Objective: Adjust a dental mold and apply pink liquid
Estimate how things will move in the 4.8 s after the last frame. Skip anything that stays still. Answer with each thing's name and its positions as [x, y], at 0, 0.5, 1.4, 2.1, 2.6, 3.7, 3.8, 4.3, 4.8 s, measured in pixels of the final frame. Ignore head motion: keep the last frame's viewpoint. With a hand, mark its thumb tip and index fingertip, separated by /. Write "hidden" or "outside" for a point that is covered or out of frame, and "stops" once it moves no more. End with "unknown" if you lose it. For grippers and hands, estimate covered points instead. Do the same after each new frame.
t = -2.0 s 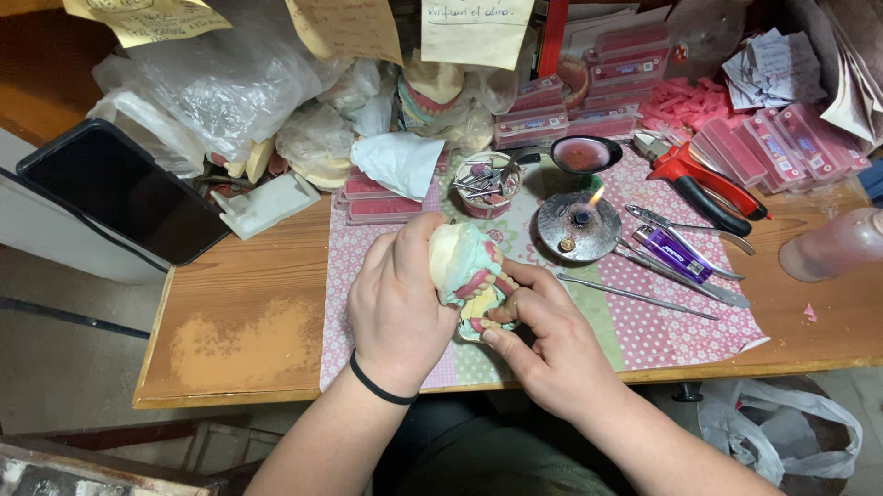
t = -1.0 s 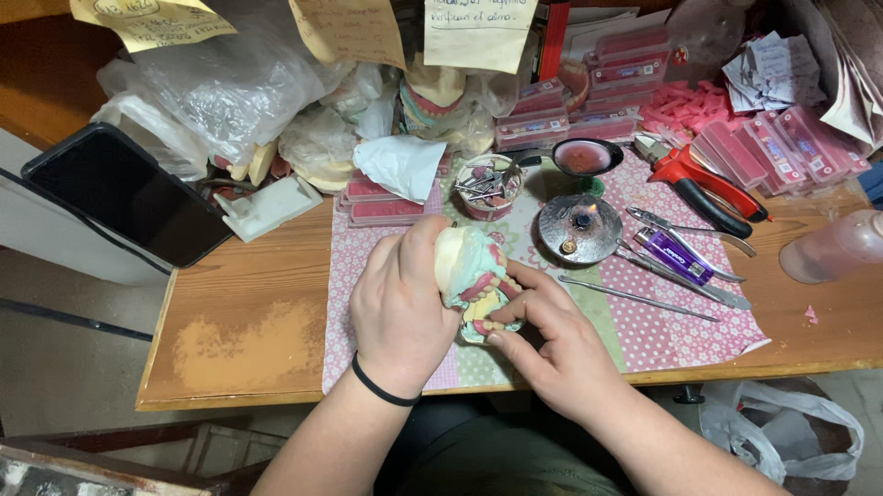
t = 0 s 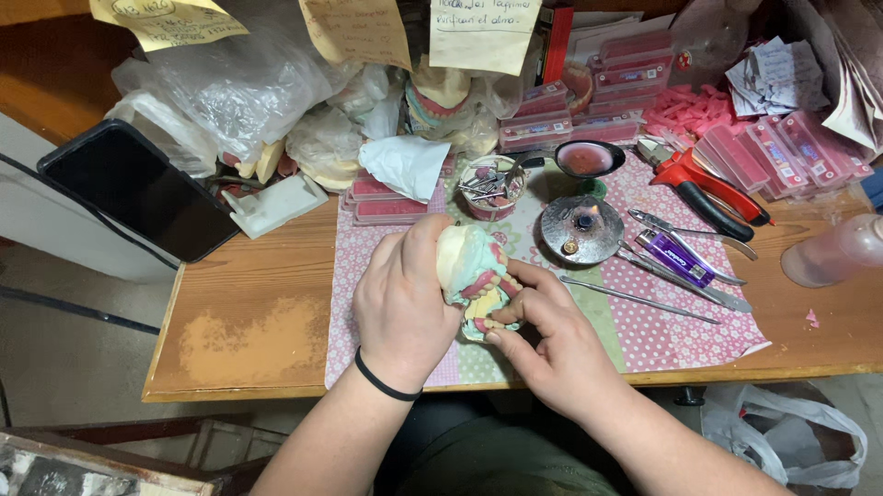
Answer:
dental mold on metal articulator: [475, 282] [477, 282] [483, 354] [486, 355] [500, 338] [525, 313] stops
left hand: [493, 272]/[446, 224] [440, 278]/[448, 216] [523, 315]/[518, 284] [518, 315]/[518, 286] [531, 291]/[520, 260] [500, 277]/[524, 243] [506, 278]/[523, 243] [465, 289]/[523, 242] [499, 313]/[507, 244]
right hand: [491, 332]/[493, 325] [492, 352]/[500, 295] [521, 291]/[515, 274] [520, 288]/[519, 275] [531, 305]/[541, 205] [528, 393]/[545, 250] stops

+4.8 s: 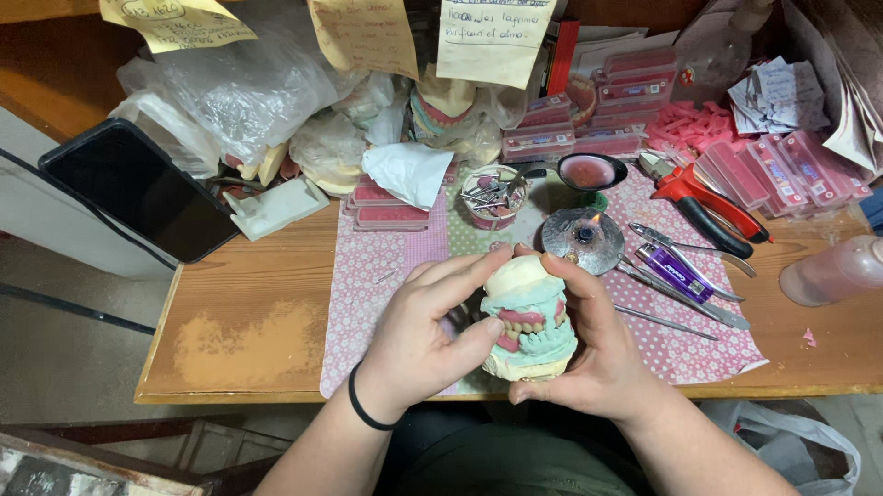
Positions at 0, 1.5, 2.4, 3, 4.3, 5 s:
dental mold on metal articulator: [527, 320] [528, 319] [530, 318] [529, 320] [506, 302] [485, 354]
left hand: [498, 321]/[508, 253] [497, 308]/[514, 254] [493, 308]/[518, 258] [491, 311]/[518, 259] [501, 270]/[497, 216] [514, 316]/[523, 282]
right hand: [520, 403]/[547, 262] [518, 400]/[551, 263] [520, 398]/[553, 264] [517, 398]/[550, 265] [510, 415]/[553, 258] [494, 303]/[485, 291]

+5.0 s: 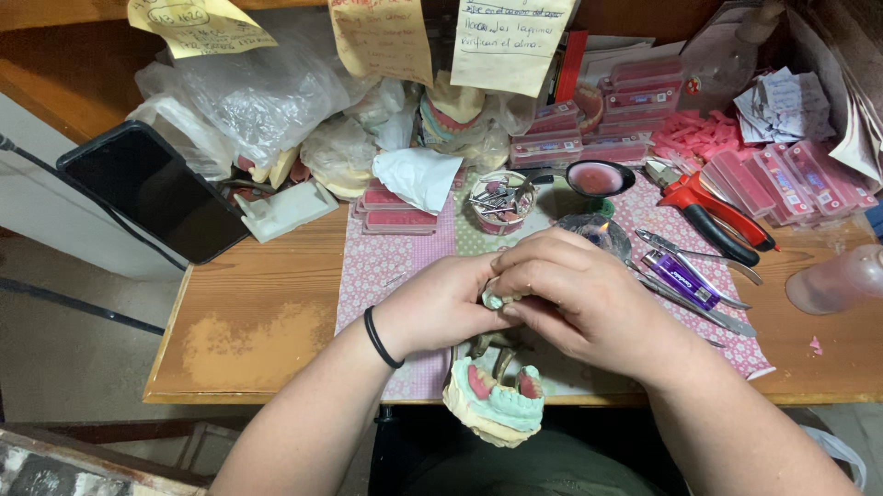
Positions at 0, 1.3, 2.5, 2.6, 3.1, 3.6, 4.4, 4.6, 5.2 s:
dental mold on metal articulator: [495, 358] [496, 359] [498, 322] [502, 312] [524, 330] [526, 337] [499, 291] [482, 289] [504, 295]
left hand: [524, 321]/[533, 287] [519, 325]/[521, 296] [507, 286]/[514, 245] [504, 272]/[507, 233] [525, 327]/[538, 256] [515, 311]/[543, 258] [469, 277]/[462, 209] [459, 251]/[431, 212] [395, 332]/[434, 231]
right hand: [507, 308]/[498, 296] [507, 309]/[500, 296] [568, 440]/[584, 230] [515, 438]/[568, 256] [526, 405]/[559, 249] [533, 409]/[549, 277] [518, 361]/[554, 253] [525, 369]/[547, 262] [558, 367]/[590, 238]

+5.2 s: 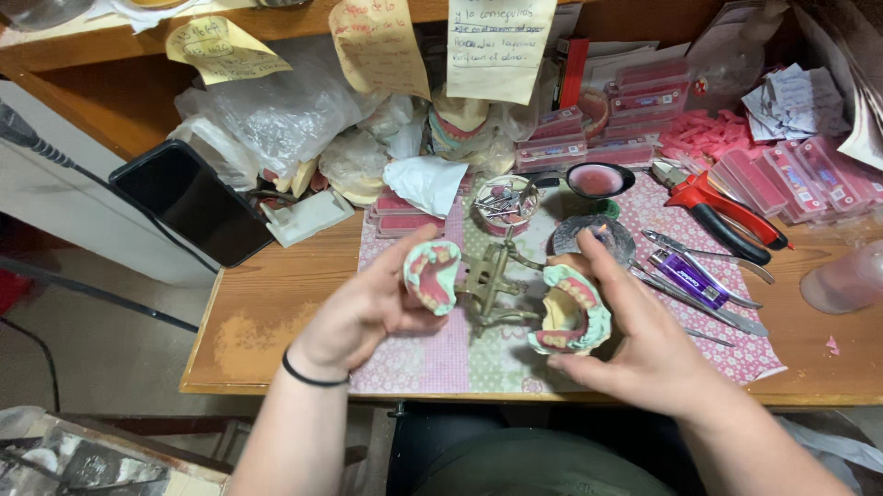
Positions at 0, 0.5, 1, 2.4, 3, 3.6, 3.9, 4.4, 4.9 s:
dental mold on metal articulator: [502, 292] [482, 333] [469, 304] [493, 227] [499, 234] stops
metal wax spatula: [686, 299] [686, 299] hidden [653, 277] [685, 262] [703, 224] [691, 210] stops
left hand: [399, 325]/[437, 232] [462, 335]/[445, 338] [471, 310]/[464, 320] [494, 231]/[512, 262] [498, 235]/[518, 262] [495, 234]/[517, 261] [498, 241]/[507, 253] [496, 242]/[502, 245] [494, 243]/[501, 246]
right hand: [556, 361]/[584, 237] [556, 371]/[533, 256] [648, 278]/[652, 234] [673, 308]/[659, 240] [696, 256]/[655, 243] [707, 221]/[696, 214] [700, 204]/[690, 198] [702, 206]/[682, 205] [721, 210]/[694, 203]

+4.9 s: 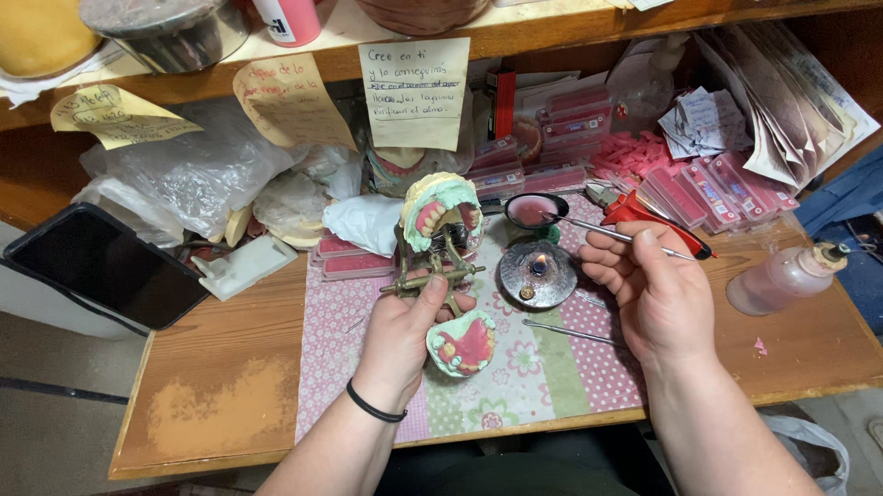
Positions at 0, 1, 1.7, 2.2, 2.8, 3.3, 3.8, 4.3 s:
metal wax spatula: [618, 236] [616, 238] [617, 270] [571, 312] [567, 328] stops
left hand: [439, 280]/[447, 279] [440, 278]/[447, 277] [436, 276]/[461, 299] [439, 279]/[454, 270] [441, 279]/[457, 280] [442, 279]/[455, 274] [441, 279]/[460, 287] [440, 279]/[460, 293]
right hand: [644, 233]/[621, 227] [646, 234]/[615, 229] [639, 266]/[617, 264] [600, 298]/[573, 302] [586, 325]/[566, 324] stops

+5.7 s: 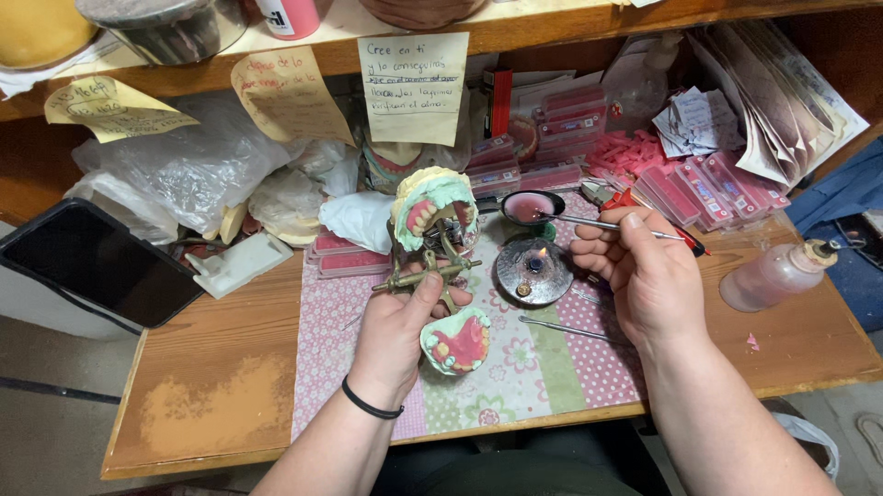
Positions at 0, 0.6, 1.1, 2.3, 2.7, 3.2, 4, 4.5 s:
metal wax spatula: [610, 226] [622, 236] [612, 259] [567, 305] [564, 304] [559, 312] [569, 326] [573, 333]
right hand: [630, 220]/[608, 217] [650, 231]/[622, 228] [636, 253]/[610, 253] [580, 297]/[562, 296] [580, 296]/[559, 298] [574, 298]/[544, 305] [587, 321]/[561, 322] [591, 329]/[569, 331]

